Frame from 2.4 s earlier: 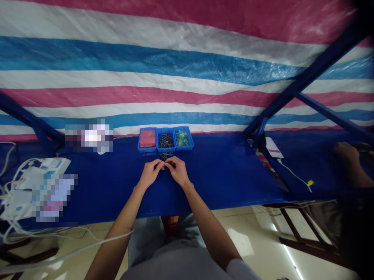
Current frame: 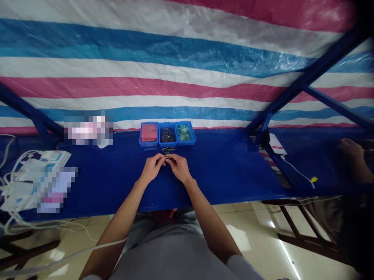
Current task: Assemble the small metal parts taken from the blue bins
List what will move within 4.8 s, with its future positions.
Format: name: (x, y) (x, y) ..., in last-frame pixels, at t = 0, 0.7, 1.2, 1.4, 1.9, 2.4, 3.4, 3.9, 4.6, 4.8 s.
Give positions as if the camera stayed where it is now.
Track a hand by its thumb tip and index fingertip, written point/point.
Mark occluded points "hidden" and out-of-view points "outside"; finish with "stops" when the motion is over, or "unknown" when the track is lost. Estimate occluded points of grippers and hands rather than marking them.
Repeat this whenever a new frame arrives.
right hand: (168, 159)/(164, 157) (167, 158)/(168, 166) (168, 159)/(164, 160) (168, 159)/(166, 161) (168, 158)/(167, 162) (169, 158)/(166, 160) stops

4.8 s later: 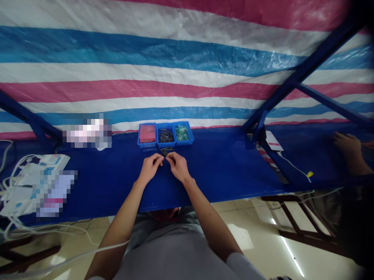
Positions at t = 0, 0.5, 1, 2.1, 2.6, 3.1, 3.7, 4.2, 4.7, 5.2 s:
right hand: (168, 158)/(166, 158) (168, 157)/(167, 159) (168, 157)/(167, 162) (166, 159)/(164, 159) (167, 159)/(164, 161) (166, 159)/(164, 158) (167, 158)/(165, 162) (166, 158)/(168, 165) (166, 159)/(165, 161) (167, 157)/(169, 165)

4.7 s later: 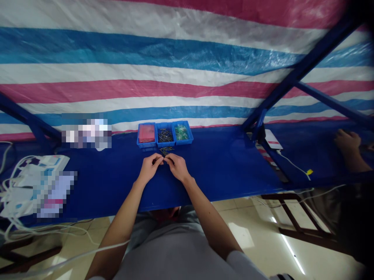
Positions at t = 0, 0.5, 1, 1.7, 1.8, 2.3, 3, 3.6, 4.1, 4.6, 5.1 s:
small dark metal pin: (164, 158) (165, 158) (165, 158) (164, 158) (164, 158) (164, 157) (164, 158) (165, 157) (170, 138) hidden hidden
right hand: (166, 158)/(164, 161) (166, 157)/(169, 165) (168, 157)/(166, 160) (166, 159)/(165, 159) (167, 159)/(165, 159) (167, 157)/(165, 159) (167, 157)/(167, 162) (167, 158)/(166, 159) (173, 137)/(171, 140) (174, 150)/(173, 151) (167, 153)/(169, 153)

